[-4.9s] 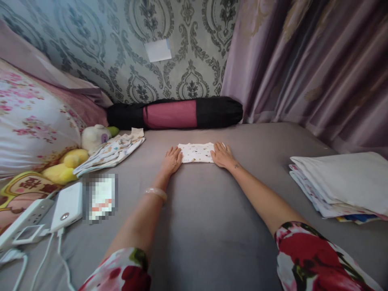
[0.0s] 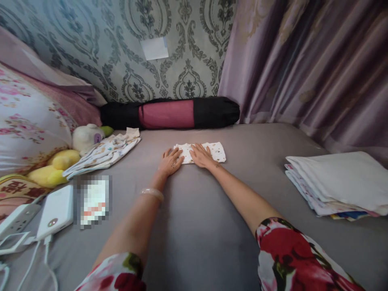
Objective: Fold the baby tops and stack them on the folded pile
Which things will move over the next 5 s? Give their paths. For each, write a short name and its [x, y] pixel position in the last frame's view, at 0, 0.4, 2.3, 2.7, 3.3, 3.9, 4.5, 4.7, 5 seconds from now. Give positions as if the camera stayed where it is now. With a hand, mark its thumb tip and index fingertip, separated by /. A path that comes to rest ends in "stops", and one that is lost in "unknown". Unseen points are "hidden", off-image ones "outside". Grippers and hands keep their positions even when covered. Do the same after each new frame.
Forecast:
white baby top with small dots: [199, 153] [199, 153] [198, 154] [197, 153] [201, 147] [201, 172] stops
left hand: [183, 157]/[182, 151] [183, 157]/[182, 151] [182, 150]/[183, 145] [178, 149]/[181, 146] [174, 146]/[179, 143] [174, 182]/[183, 177] [191, 168]/[194, 161] [198, 168]/[198, 160] [199, 169]/[197, 160]
right hand: [191, 151]/[191, 146] [199, 151]/[201, 145] [214, 150]/[215, 147] [214, 149]/[211, 143] [228, 143]/[221, 142] [232, 178]/[224, 179] [210, 168]/[205, 164] [202, 168]/[200, 160] [202, 169]/[201, 159]

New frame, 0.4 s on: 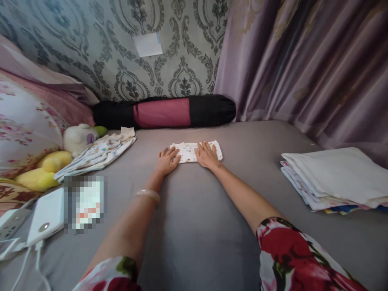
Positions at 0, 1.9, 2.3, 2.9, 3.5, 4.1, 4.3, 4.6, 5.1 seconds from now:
white baby top with small dots: [195, 152] [195, 152] [194, 151] [197, 146] [198, 171] stops
left hand: [179, 156]/[179, 150] [178, 149]/[180, 144] [174, 148]/[178, 145] [170, 145]/[175, 142] [170, 182]/[180, 177] [188, 167]/[191, 160] [195, 166]/[195, 159] [195, 168]/[194, 158] [195, 168]/[183, 159]
right hand: [196, 149]/[198, 144] [211, 148]/[212, 146] [211, 148]/[208, 141] [225, 141]/[217, 140] [229, 176]/[221, 177] [207, 167]/[202, 163] [198, 167]/[196, 158] [199, 168]/[197, 158] [204, 165]/[212, 156]

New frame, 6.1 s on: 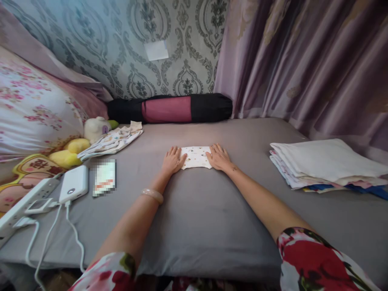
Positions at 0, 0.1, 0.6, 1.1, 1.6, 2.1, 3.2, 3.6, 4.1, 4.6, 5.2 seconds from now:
left hand: [185, 155]/[181, 150] [185, 155]/[181, 150] [181, 154]/[180, 149] [177, 153]/[180, 149] [172, 154]/[177, 148] [166, 154]/[169, 147] [159, 148]/[167, 147] [161, 147]/[168, 146] [177, 156]/[181, 150] [185, 156]/[184, 151] [188, 159]/[185, 151]
right hand: [207, 153]/[210, 147] [207, 153]/[210, 147] [197, 154]/[199, 147] [194, 153]/[195, 147] [188, 154]/[189, 148] [180, 155]/[182, 148] [168, 155]/[170, 148] [169, 154]/[170, 148] [180, 155]/[181, 149] [188, 154]/[189, 147] [196, 153]/[199, 147]

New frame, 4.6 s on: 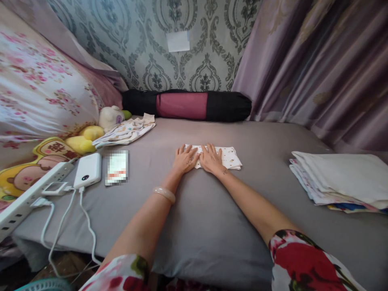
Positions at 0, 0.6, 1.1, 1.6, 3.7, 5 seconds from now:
white baby top with small dots: [212, 158] [212, 158] [212, 158] [212, 158] [331, 155] [341, 175]
left hand: [199, 155]/[197, 149] [201, 158]/[198, 149] [201, 159]/[198, 150] [200, 159]/[197, 149] [302, 142]/[293, 140] [333, 168]/[326, 168]
right hand: [202, 153]/[202, 146] [210, 153]/[213, 147] [215, 153]/[218, 146] [221, 155]/[225, 149] unknown

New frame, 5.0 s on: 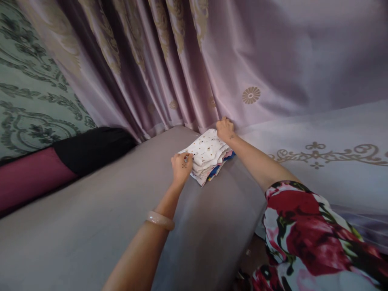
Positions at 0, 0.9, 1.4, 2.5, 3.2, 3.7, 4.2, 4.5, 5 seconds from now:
left hand: [191, 155]/[192, 155] [204, 162]/[195, 152] [179, 168]/[173, 161] [61, 241]/[58, 235] outside outside unknown
right hand: [217, 127]/[218, 126] [206, 136]/[207, 135] [194, 140]/[196, 136] [153, 173]/[154, 166] [98, 228]/[103, 212] [95, 229]/[101, 212] [94, 230]/[100, 213] [94, 231]/[100, 214] [80, 215]/[84, 208]

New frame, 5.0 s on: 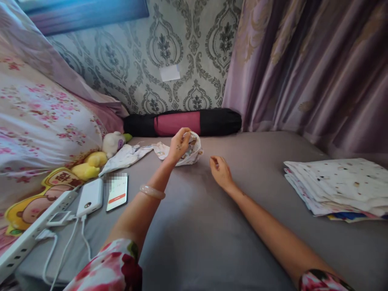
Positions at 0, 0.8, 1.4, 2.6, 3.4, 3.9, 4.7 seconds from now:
white baby top with lion print: [187, 150] [225, 164] [216, 170] [211, 168] [211, 168] [213, 163] [201, 138]
left hand: [189, 134]/[192, 133] [202, 155]/[212, 149] [216, 160]/[219, 162] [200, 152]/[202, 152] [191, 162]/[192, 163] [183, 147]/[184, 148] [165, 105]/[163, 107]
right hand: [210, 161]/[209, 158] [236, 153]/[235, 159] [222, 168]/[216, 160] [222, 163]/[220, 161] [224, 164]/[222, 160] [233, 154]/[229, 149] [233, 107]/[234, 108]

